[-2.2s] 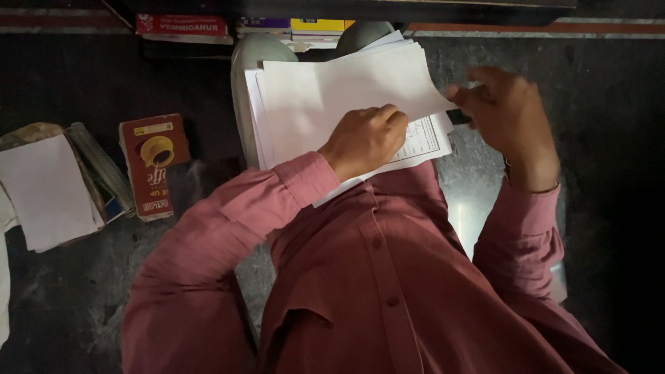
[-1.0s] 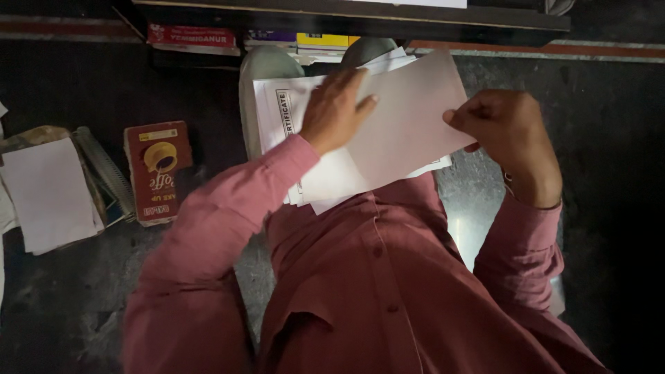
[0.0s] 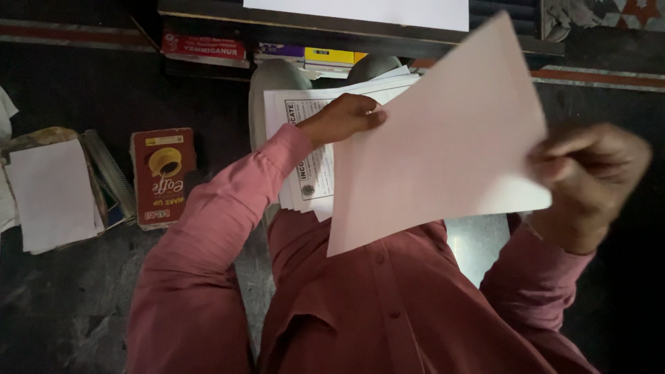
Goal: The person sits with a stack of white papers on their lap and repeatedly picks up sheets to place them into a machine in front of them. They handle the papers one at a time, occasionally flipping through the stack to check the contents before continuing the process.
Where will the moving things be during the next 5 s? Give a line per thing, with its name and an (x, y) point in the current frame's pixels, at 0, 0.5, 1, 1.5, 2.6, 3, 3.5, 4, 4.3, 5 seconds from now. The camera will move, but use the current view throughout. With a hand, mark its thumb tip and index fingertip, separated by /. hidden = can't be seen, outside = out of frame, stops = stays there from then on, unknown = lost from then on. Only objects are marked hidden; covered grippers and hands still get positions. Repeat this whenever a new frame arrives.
blank white sheet: (436, 145) (511, 133) (453, 37) outside outside outside outside outside outside outside
left hand: (384, 115)/(381, 121) (361, 121)/(376, 93) outside unknown
right hand: (563, 158)/(553, 154) (618, 162)/(612, 156) (569, 96)/(570, 82) (486, 45)/(496, 21) outside (479, 0)/outside (474, 10)/(478, 1) (472, 10)/(475, 7) (474, 9)/(475, 7) (481, 1)/(480, 7)

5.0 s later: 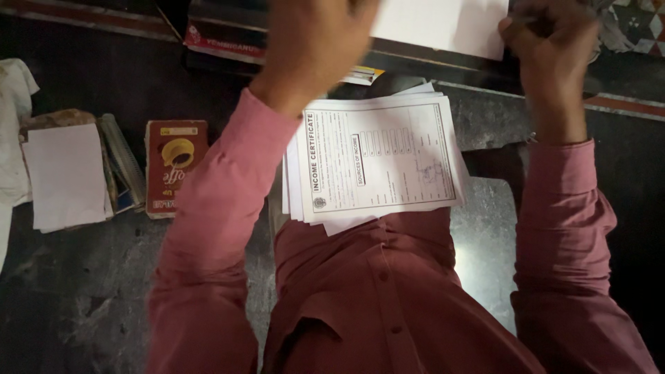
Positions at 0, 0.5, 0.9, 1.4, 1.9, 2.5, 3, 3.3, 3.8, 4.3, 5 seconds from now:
blank white sheet: (436, 23) (454, 56) stops
printed income certificate papers: (379, 158) (379, 158) (382, 150) (380, 148) (376, 150) (387, 140) (386, 122) (420, 114) (426, 119) (442, 132) (418, 131)
left hand: outside/(359, 8) (325, 113)/(325, 75) (293, 99)/(298, 86) (289, 94)/(299, 88) (306, 93)/(309, 94) (327, 77)/(336, 66) (324, 52)/(329, 60) (347, 55)/(341, 76) (388, 105)/(379, 85) (367, 88)/(362, 92) (314, 137)/(310, 143)
right hand: (515, 21)/(513, 27) (540, 18)/(546, 31) (549, 34)/(538, 36) (365, 203)/(360, 174) (364, 204)/(365, 182) (363, 198)/(365, 149) (438, 135)/(439, 141) (492, 108)/(490, 113) (482, 123)/(494, 135) (472, 132)/(480, 143) (492, 98)/(496, 104)

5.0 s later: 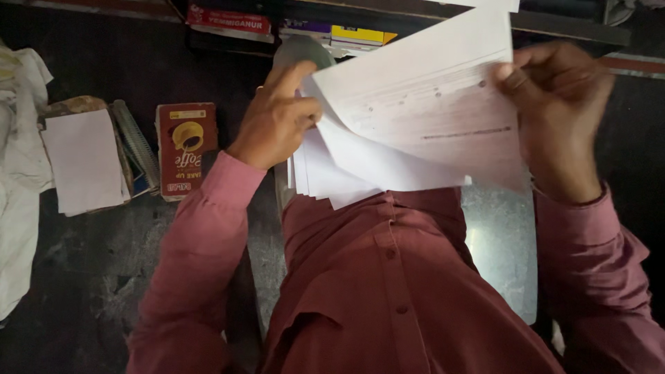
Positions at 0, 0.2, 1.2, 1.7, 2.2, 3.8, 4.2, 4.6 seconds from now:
printed income certificate papers: (421, 104) (458, 79) (453, 20) outside outside outside outside outside
blank white sheet: (359, 161) (382, 137) stops
left hand: (314, 117)/(309, 123) (289, 125)/(296, 132) outside outside outside outside outside outside
right hand: (504, 64)/(509, 71) (557, 47)/(555, 48) unknown

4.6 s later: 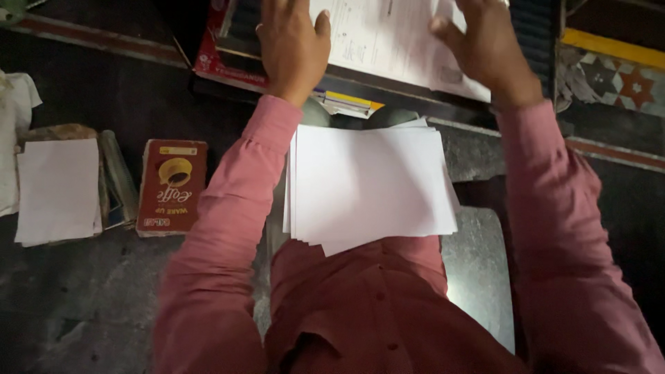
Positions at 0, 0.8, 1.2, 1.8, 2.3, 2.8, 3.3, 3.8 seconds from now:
printed income certificate papers: (395, 39) (416, 86) (416, 86) hidden hidden hidden hidden hidden
left hand: (325, 15)/outside (400, 117)/(403, 112) (385, 165)/(384, 158) (338, 169)/(345, 140) (325, 163)/(331, 142) (315, 157)/(320, 149) (320, 146)/(326, 140) (323, 139)/(330, 139)
right hand: (437, 44)/(446, 1) (501, 174)/(506, 168) (491, 179)/(494, 175) (463, 208)/(464, 189) (459, 212)/(467, 194) stops

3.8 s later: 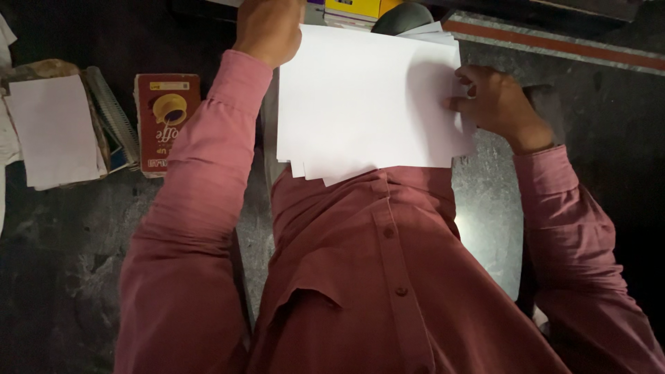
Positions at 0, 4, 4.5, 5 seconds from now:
blank white sheet: (366, 99) outside outside outside
left hand: (288, 15)/(295, 14) (352, 5)/outside (352, 2)/outside outside

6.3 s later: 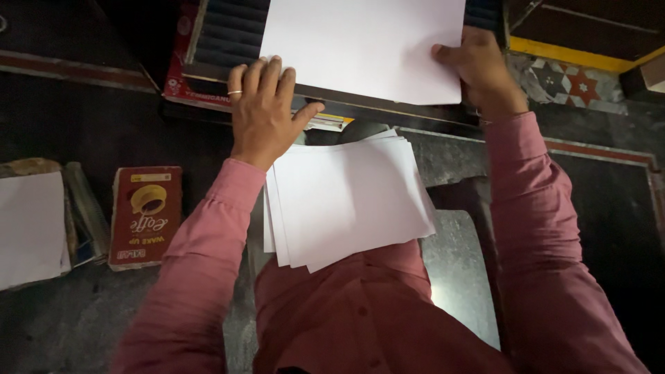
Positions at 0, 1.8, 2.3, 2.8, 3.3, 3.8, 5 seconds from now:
blank white sheet: (364, 44) (383, 169) (306, 155) (236, 136) (213, 158) (223, 194) (266, 175)
black desk drawer: hidden hidden hidden (128, 13) (64, 17) (64, 34) (109, 24)
left hand: (321, 108)/(290, 73) (152, 0)/(135, 0) unknown
right hand: (435, 45)/(429, 42) (441, 188)/(433, 186) (369, 192)/(364, 190) (309, 182)/(303, 177) (294, 193)/(293, 196) (304, 216)/(300, 215) (326, 211)/(324, 208)

